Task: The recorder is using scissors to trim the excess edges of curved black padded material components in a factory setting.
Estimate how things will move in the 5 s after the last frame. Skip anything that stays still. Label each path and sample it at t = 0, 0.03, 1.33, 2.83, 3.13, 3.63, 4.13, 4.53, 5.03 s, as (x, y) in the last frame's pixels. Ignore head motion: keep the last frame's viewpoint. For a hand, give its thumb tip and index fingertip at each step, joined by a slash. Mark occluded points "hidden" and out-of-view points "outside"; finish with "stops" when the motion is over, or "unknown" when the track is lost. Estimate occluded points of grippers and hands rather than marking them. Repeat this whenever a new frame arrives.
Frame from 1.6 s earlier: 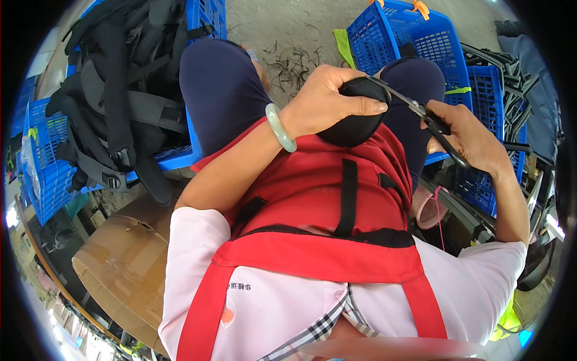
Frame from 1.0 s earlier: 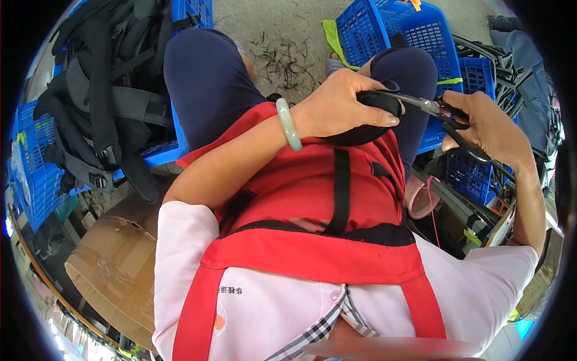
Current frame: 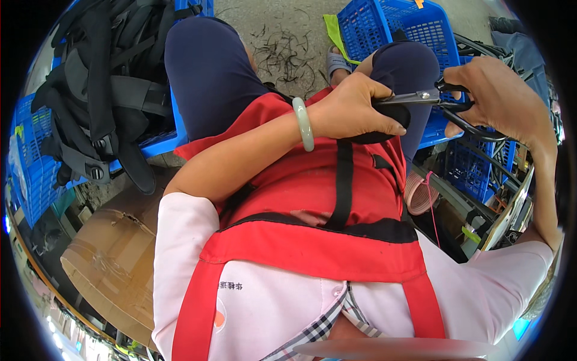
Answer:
black-handled scissors: (426, 97) (424, 95) (367, 51) (349, 59) (348, 60) (357, 29) (385, 85) (353, 54) (325, 45)
curved black padded strap: (386, 119) (386, 117) outside outside outside outside (255, 7) (275, 29) (280, 29)
left hand: (403, 136)/(389, 121) (402, 135)/(388, 120) (320, 17)/outside (298, 28)/(300, 12) (305, 38)/(306, 22) (324, 39)/(325, 28) (264, 2)/outside (271, 17)/(276, 2) (289, 28)/(284, 11)
right hand: (463, 126)/(459, 83) (459, 124)/(456, 80) (353, 99)/(376, 66) (344, 95)/(355, 84) (338, 95)/(356, 80) (338, 55)/(351, 53) (368, 89)/(376, 84) (342, 77)/(347, 63) (325, 87)/(344, 59)

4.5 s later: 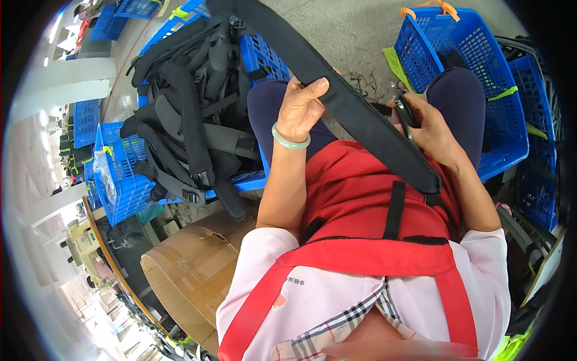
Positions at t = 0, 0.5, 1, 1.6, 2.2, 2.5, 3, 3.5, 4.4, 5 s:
black-handled scissors: (399, 101) (373, 98) (395, 73) (496, 97) (490, 81) (464, 40) (468, 46) (374, 43) (383, 104) (377, 106)
curved black padded strap: (332, 88) (336, 88) (349, 91) (481, 77) (458, 64) hidden hidden hidden hidden hidden
curved black padded strap: (193, 117) (193, 117) (193, 117) (193, 117) (193, 117) (193, 117) (191, 111) (311, 50) (284, 55) (286, 55)
left hand: (323, 83)/(324, 69) (340, 90)/(332, 76) (347, 84)/(344, 70) (357, 82)/(365, 77) (337, 79)/(337, 71) (219, 106)/(203, 98) (196, 126)/(204, 104) (338, 77)/(338, 62) (328, 83)/(323, 73) (336, 91)/(331, 79)
right hand: (392, 125)/(397, 110) (379, 137)/(392, 109) (381, 114)/(382, 108) (487, 84)/(485, 87) (479, 80)/(476, 77) (460, 48)/(463, 47) (456, 54)/(459, 51) (360, 81)/(366, 82) (387, 149)/(391, 112) (377, 138)/(387, 116)

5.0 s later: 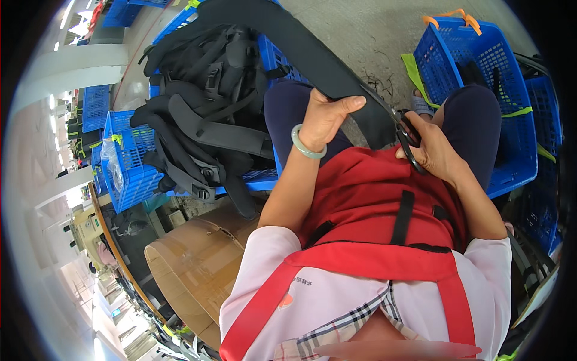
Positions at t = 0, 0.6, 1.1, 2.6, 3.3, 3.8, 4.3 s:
black-handled scissors: (397, 118) (391, 111) (385, 108) (374, 102) (376, 97) (375, 95) (372, 93)
curved black padded strap: (308, 59) (306, 57) (321, 63) (315, 66) (314, 67) (316, 70) (310, 63)
left hand: (358, 100)/(353, 87) (361, 105)/(357, 92) (343, 89)/(341, 80) (343, 89)/(337, 78) (338, 87)/(335, 76) (342, 89)/(336, 79) (328, 76)/(328, 68)
right hand: (394, 152)/(404, 129) (388, 145)/(399, 124) (384, 148)/(393, 117) (381, 140)/(389, 109) (384, 128)/(392, 103) (383, 122)/(387, 104) (381, 115)/(386, 96)

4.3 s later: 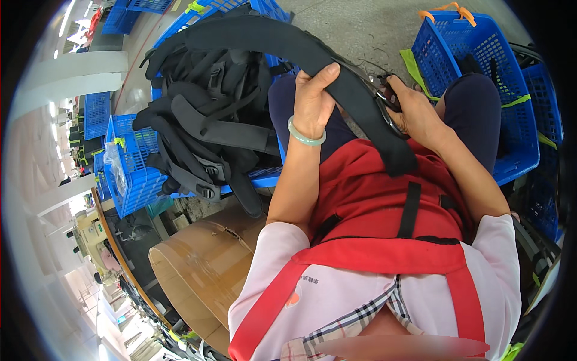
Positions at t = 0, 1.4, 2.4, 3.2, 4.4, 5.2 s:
black-handled scissors: (375, 85) (370, 83) (367, 75) (369, 77) (372, 79) (377, 87)
curved black padded strap: (314, 56) (312, 60) (311, 60) (308, 59) (322, 67) (332, 68)
left hand: (332, 68)/(332, 61) (335, 72)/(329, 64) (336, 71)/(331, 64) (325, 65)/(315, 54) (344, 79)/(336, 66) (347, 82)/(341, 68)
right hand: (385, 106)/(388, 88) (376, 107)/(379, 88) (368, 119)/(379, 81) (371, 112)/(382, 88) (376, 131)/(383, 87) (377, 119)/(387, 105)

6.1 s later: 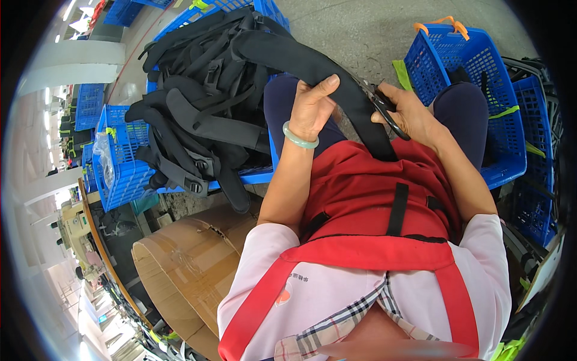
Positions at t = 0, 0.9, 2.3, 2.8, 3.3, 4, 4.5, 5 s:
black-handled scissors: (371, 91) (373, 92) (402, 65) (398, 106) (396, 106) (415, 107) stops
curved black padded strap: (328, 70) (331, 71) (369, 107) (357, 97) (361, 101) (376, 113) stops
left hand: (333, 81)/(332, 69) (335, 81)/(335, 69) (370, 90)/(374, 79) (351, 76)/(353, 68) (357, 83)/(359, 73) (383, 93)/(386, 85) stops
right hand: (369, 124)/(379, 101) (371, 128)/(380, 100) (399, 98)/(410, 91) (388, 148)/(408, 120) (388, 147)/(404, 126) (412, 152)/(423, 128) stops

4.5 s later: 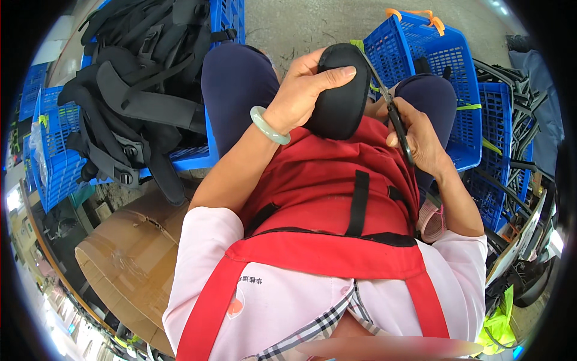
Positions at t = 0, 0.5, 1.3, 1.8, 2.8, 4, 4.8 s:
black-handled scissors: (387, 96) (386, 97) (401, 105) (417, 121) (431, 138) (428, 122) (415, 118)
curved black padded strap: (342, 94) (341, 94) (354, 113) (361, 126) (370, 155) (366, 151) (366, 154)
left hand: (352, 72)/(356, 62) (350, 71)/(355, 61) (368, 94)/(373, 85) (377, 114)/(383, 106) (391, 158)/(400, 145) (390, 147)/(402, 133) (389, 152)/(396, 140)
right hand: (383, 147)/(388, 117) (384, 146)/(384, 116) (402, 145)/(404, 129) (420, 159)/(430, 144) (441, 171)/(456, 147) (445, 155)/(445, 106) (435, 131)/(440, 97)

